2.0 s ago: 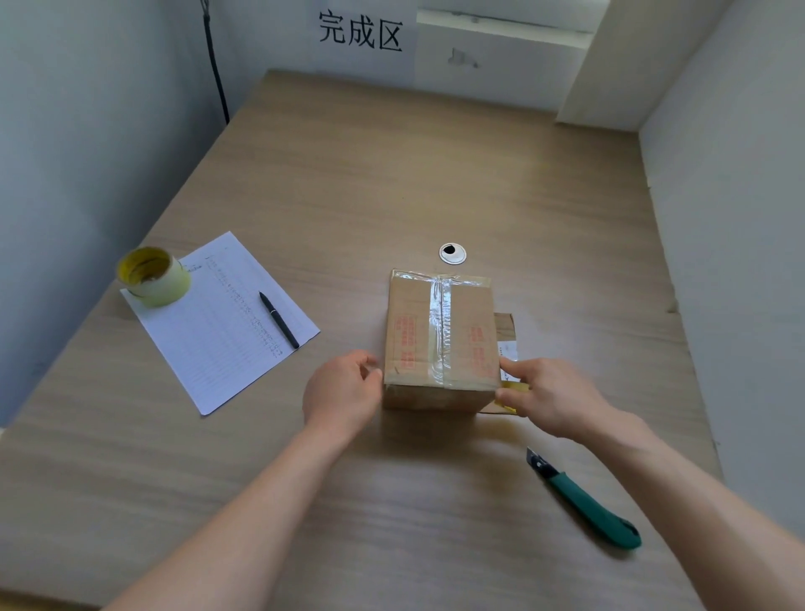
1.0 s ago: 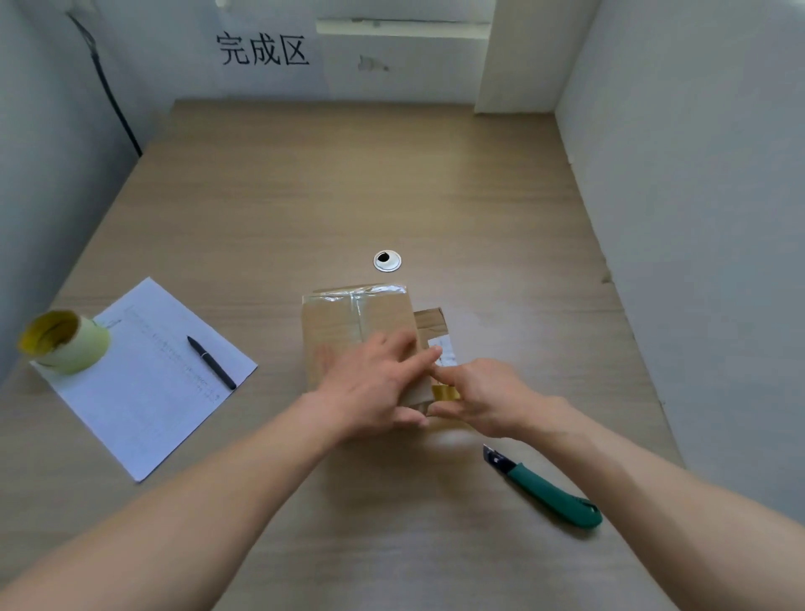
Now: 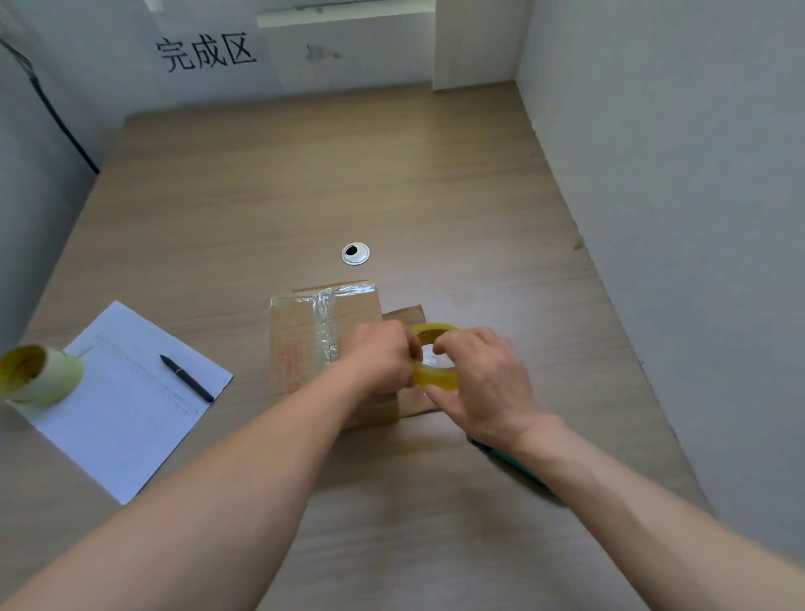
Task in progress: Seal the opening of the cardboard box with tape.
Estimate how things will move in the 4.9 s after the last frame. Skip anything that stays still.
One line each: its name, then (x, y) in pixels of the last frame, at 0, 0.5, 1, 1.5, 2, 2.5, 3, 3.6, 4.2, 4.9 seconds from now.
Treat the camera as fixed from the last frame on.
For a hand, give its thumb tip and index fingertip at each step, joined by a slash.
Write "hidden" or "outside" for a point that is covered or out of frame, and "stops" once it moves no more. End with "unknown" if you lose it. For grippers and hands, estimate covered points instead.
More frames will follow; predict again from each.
narrow yellow tape roll: (438, 354) (448, 357) (447, 357) (440, 357) (406, 358) (427, 316) (364, 346) (411, 374) (528, 380) (511, 411)
green utility knife: (516, 469) (493, 451) (439, 425) (476, 444) stops
left hand: (412, 377)/(419, 362) (422, 377)/(421, 360) (423, 377)/(421, 360) (423, 375)/(421, 355) (414, 389)/(410, 356) (390, 351)/(394, 346) (282, 380)/(268, 374) (281, 380)/(285, 367) stops
right hand: (431, 385)/(439, 350) (494, 469)/(482, 437) (441, 437)/(433, 400) (441, 383)/(443, 345) (414, 360)/(397, 357) (437, 333)/(431, 333) (397, 339)/(392, 339) (437, 350)/(435, 349) (531, 381)/(532, 383) (490, 402)/(515, 354)

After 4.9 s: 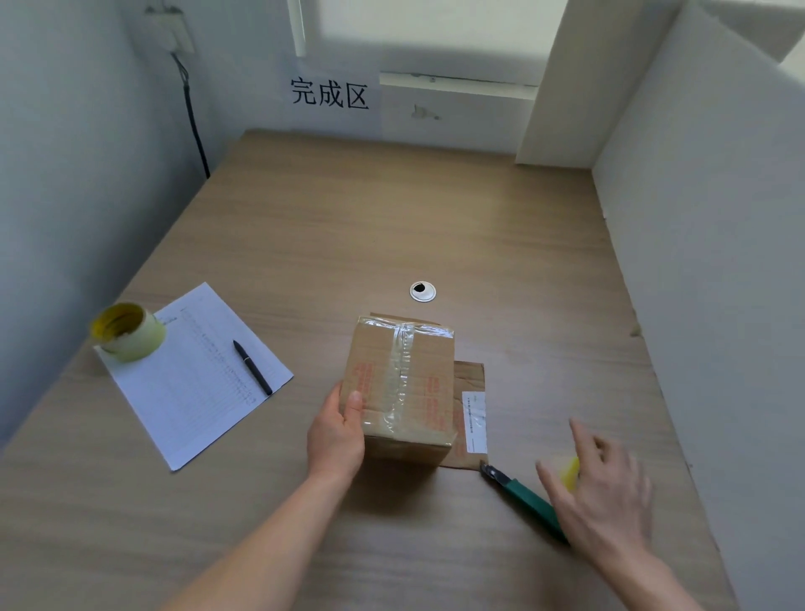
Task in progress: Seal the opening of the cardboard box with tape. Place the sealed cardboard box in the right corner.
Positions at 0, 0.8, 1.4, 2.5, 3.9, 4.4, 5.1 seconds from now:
small cardboard box with red print: (401, 388) (405, 384) (405, 384) (437, 380) (606, 263) stops
narrow yellow tape roll: (576, 476) (588, 502) stops
left hand: (352, 389)/(355, 382) (388, 379)/(339, 345) (373, 371)/(340, 352) (420, 392)/(396, 376) (552, 269)/(548, 280) (346, 344)/(335, 355) outside
right hand: (540, 464)/(570, 423) (429, 381)/(462, 355) (432, 337)/(448, 326) (475, 357)/(478, 369) (695, 272)/(675, 292) (454, 332)/(460, 311) outside

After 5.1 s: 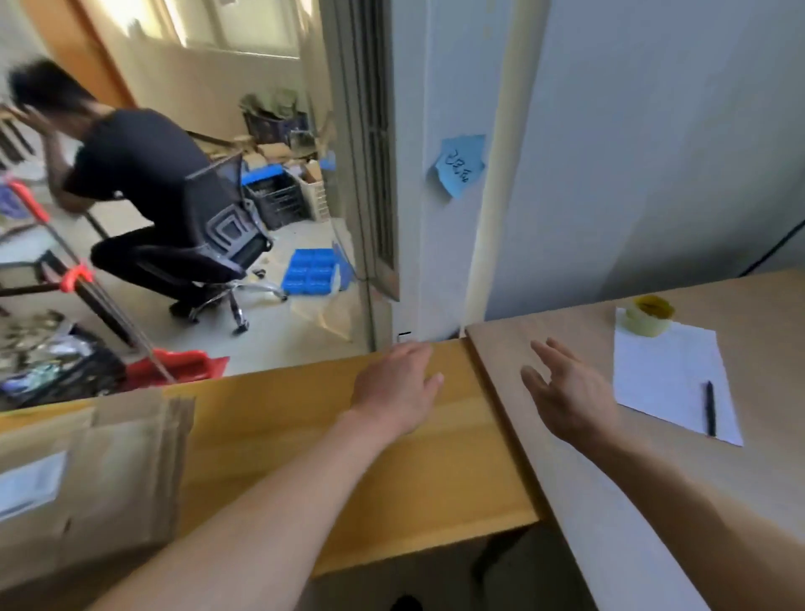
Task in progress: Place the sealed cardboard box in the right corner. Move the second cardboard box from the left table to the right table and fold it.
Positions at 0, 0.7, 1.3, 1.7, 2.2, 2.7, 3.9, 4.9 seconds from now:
oblong brown cardboard box: (82, 485) (82, 485) (92, 486) (59, 458) (16, 391) (98, 391) (768, 530) outside
left hand: (439, 371)/(430, 346) (58, 488)/(56, 455) outside outside outside outside (717, 472)/(699, 446) (759, 538)/(801, 438)
right hand: (522, 361)/(531, 337) (126, 440)/(153, 407) (74, 509)/(116, 456) (26, 447)/(101, 426) (12, 359)/(18, 359) (141, 378)/(146, 358) outside outside

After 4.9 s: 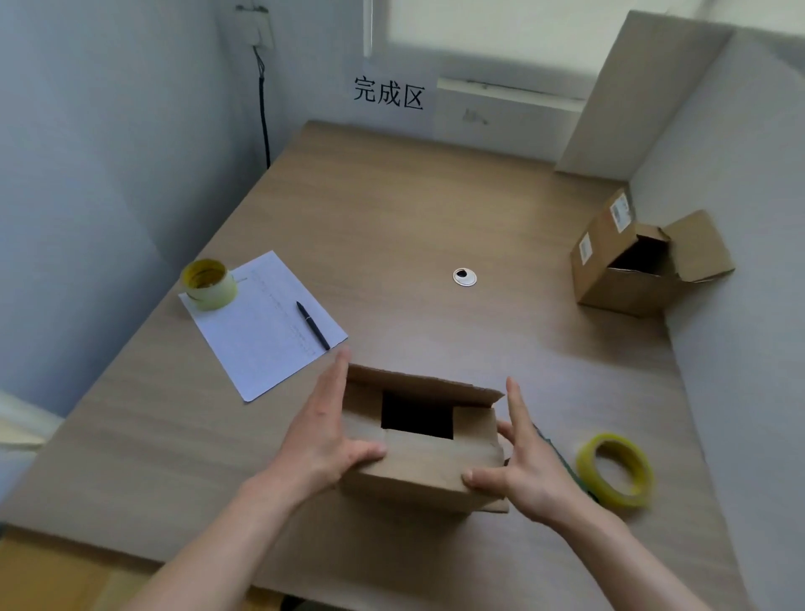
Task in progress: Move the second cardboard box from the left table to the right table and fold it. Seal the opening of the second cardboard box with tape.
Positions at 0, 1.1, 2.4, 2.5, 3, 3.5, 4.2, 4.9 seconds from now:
narrow yellow tape roll: (615, 471) (615, 471) (523, 406) (519, 403) (512, 405) (511, 397) (494, 389) (473, 393)
oblong brown cardboard box: (421, 438) (422, 443) (453, 438) stops
left hand: (386, 449)/(347, 346) (411, 425)/(391, 420) (438, 405)/(439, 408) (429, 401)/(439, 403) (480, 359)/(491, 355) (488, 361)/(497, 363) (397, 368)/(406, 380) (383, 398)/(392, 408)
right hand: (460, 477)/(507, 374) (479, 415)/(479, 407) (528, 399)/(528, 418) (524, 394)/(525, 415) (522, 394)/(524, 416) (517, 393)/(524, 413) (498, 402)/(510, 374) (480, 399)/(490, 384)

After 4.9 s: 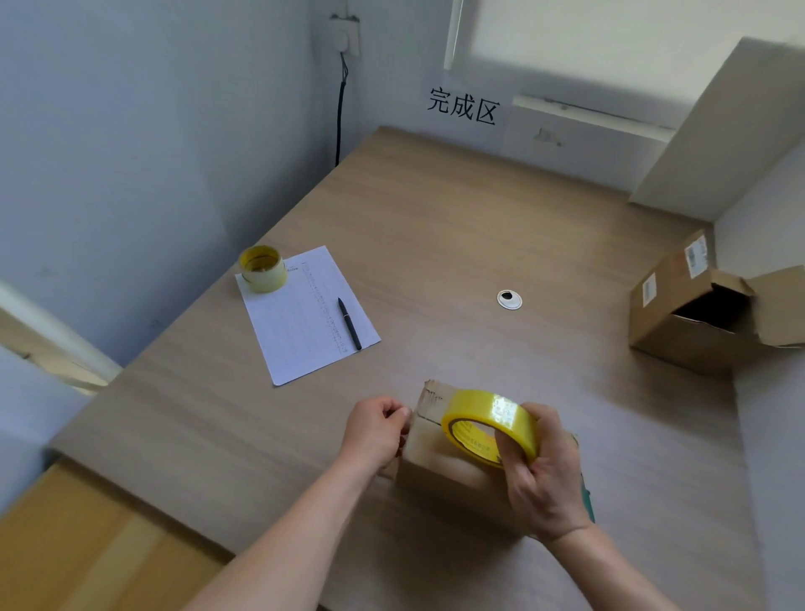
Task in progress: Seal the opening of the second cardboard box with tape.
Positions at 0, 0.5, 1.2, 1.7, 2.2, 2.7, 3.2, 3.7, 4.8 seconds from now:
narrow yellow tape roll: (489, 427) (507, 423) (689, 495) (673, 514) (662, 519) (539, 483) (539, 483) (544, 532) (499, 516)
green utility knife: (587, 501) (587, 501) (587, 501) (587, 501) (587, 501) (587, 501) (587, 501) (587, 501) (662, 528)
oblong brown cardboard box: (459, 469) (475, 475) (496, 461) (498, 460) (501, 461) (496, 419) (521, 400) (521, 404) (524, 406)
left hand: (403, 410)/(410, 422) (436, 395)/(456, 386) (441, 399)/(457, 387) (466, 413)/(447, 372) (490, 456)/(470, 403) (487, 355)/(452, 335) (496, 416)/(470, 409) (517, 518)/(484, 472) (488, 475)/(488, 490)
right hand: (500, 432)/(514, 419) (497, 436)/(518, 434) (602, 454)/(633, 478) (578, 468)/(574, 433) (573, 472)/(567, 431) (524, 466)/(559, 478) (515, 448)/(527, 387) (517, 445)/(529, 385) (642, 550)/(663, 543)

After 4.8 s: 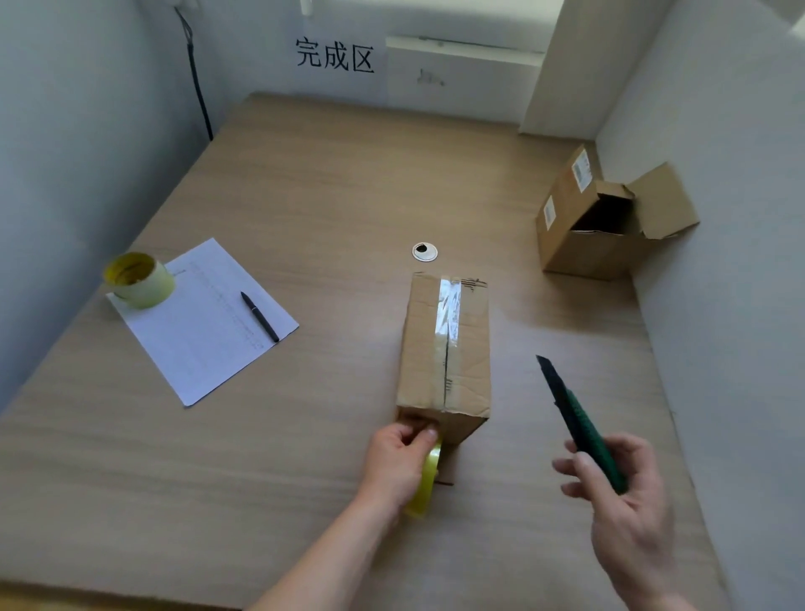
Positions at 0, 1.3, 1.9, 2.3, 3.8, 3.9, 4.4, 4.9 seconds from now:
narrow yellow tape roll: (424, 476) (454, 540) (569, 523) (552, 555) (517, 422) (516, 416) (524, 386) (554, 380)
green utility knife: (586, 431) (567, 470) (603, 516) stops
left hand: (432, 430)/(433, 445) (448, 467)/(456, 471) (495, 440)/(513, 429) (494, 460)/(480, 420) (392, 386)/(393, 398) (394, 385)/(395, 399) (454, 409)/(464, 359) (453, 390)/(459, 370)
right hand: (576, 454)/(592, 443) (569, 491)/(558, 463) (498, 448)/(489, 433) (492, 451)/(480, 448) (490, 404)/(492, 360) (487, 401)/(489, 360) (480, 407)/(483, 365) (479, 424)/(484, 383)

